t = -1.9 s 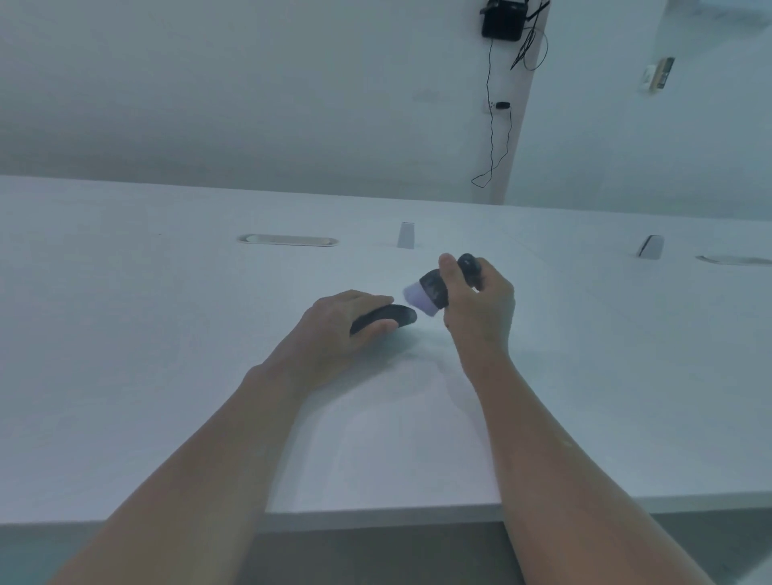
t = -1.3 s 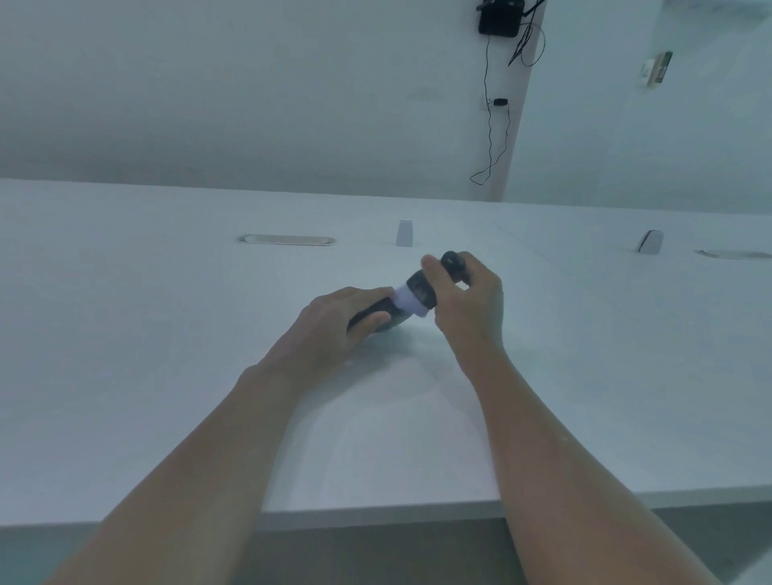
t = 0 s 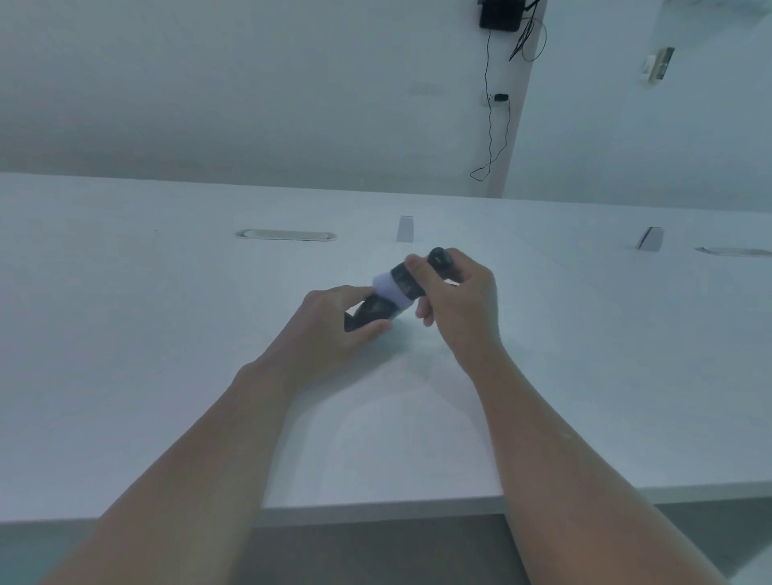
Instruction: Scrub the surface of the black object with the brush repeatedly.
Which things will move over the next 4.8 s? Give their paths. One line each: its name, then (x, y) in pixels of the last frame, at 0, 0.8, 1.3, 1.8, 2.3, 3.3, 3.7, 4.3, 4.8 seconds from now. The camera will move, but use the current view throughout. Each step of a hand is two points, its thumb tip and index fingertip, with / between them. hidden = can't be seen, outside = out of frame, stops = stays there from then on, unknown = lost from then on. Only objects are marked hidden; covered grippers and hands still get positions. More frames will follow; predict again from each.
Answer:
black computer mouse: (374, 310) (372, 306) (370, 307) (364, 319) (368, 319) (381, 312) (382, 316) (373, 309) (365, 289)
black brush with lavender bristles: (411, 276) (427, 289) (417, 295) (383, 300) (392, 290) (425, 287) (433, 290) (424, 282) (420, 269)
left hand: (383, 322)/(386, 311) (361, 303)/(370, 290) (358, 303)/(371, 291) (365, 309)/(383, 293) (354, 301)/(371, 297) (357, 310)/(371, 311) (372, 319)/(378, 303) (365, 310)/(367, 292) (352, 293)/(360, 283)
right hand: (413, 258)/(423, 282) (426, 270)/(436, 298) (416, 272)/(433, 301) (384, 281)/(398, 303) (397, 279)/(402, 297) (433, 267)/(443, 296) (437, 267)/(440, 293) (422, 265)/(427, 286) (420, 260)/(423, 279)

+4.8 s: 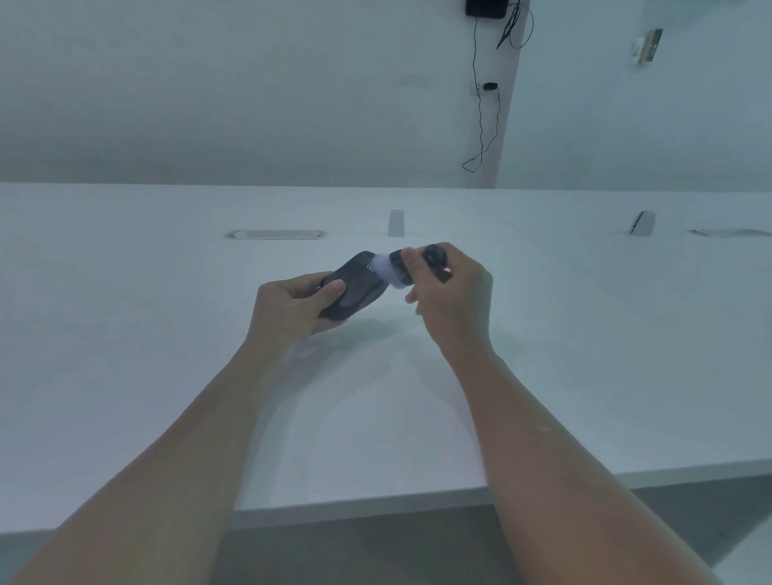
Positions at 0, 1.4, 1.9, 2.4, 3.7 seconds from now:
black computer mouse: (353, 286) (361, 304) (357, 304) (350, 308) (368, 310)
black brush with lavender bristles: (407, 264) (402, 289) (397, 292) (389, 291) (420, 284)
left hand: (340, 290)/(348, 281) (356, 301)/(359, 282) (363, 323)/(367, 317) (360, 314)/(360, 301) (352, 316)/(357, 295)
right hand: (407, 254)/(410, 274) (402, 269)/(415, 296) (397, 271)/(410, 301) (392, 274)/(401, 298) (421, 260)/(428, 279)

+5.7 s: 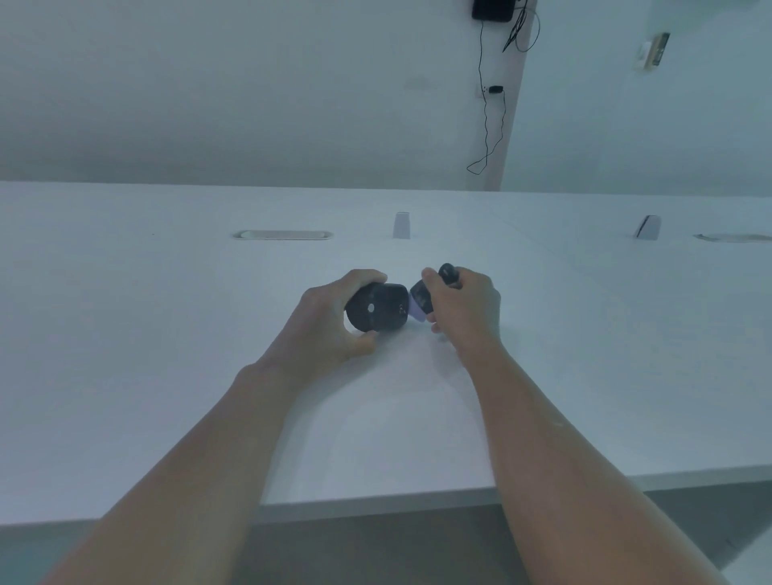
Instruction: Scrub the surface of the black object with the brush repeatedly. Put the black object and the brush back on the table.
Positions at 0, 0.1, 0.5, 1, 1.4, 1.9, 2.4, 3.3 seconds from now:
black computer mouse: (378, 308) (379, 307) (376, 311) (371, 316) (372, 320) (375, 328) (371, 322) (376, 318)
black brush with lavender bristles: (429, 292) (429, 294) (419, 305) (428, 284) (419, 289) (368, 293) (411, 287) (426, 313)
right hand: (432, 267)/(433, 287) (429, 271)/(432, 293) (414, 289)/(427, 309) (428, 262)/(434, 281) (412, 271)/(419, 283) (353, 272)/(370, 287) (408, 261)/(422, 286) (439, 329)/(442, 325)

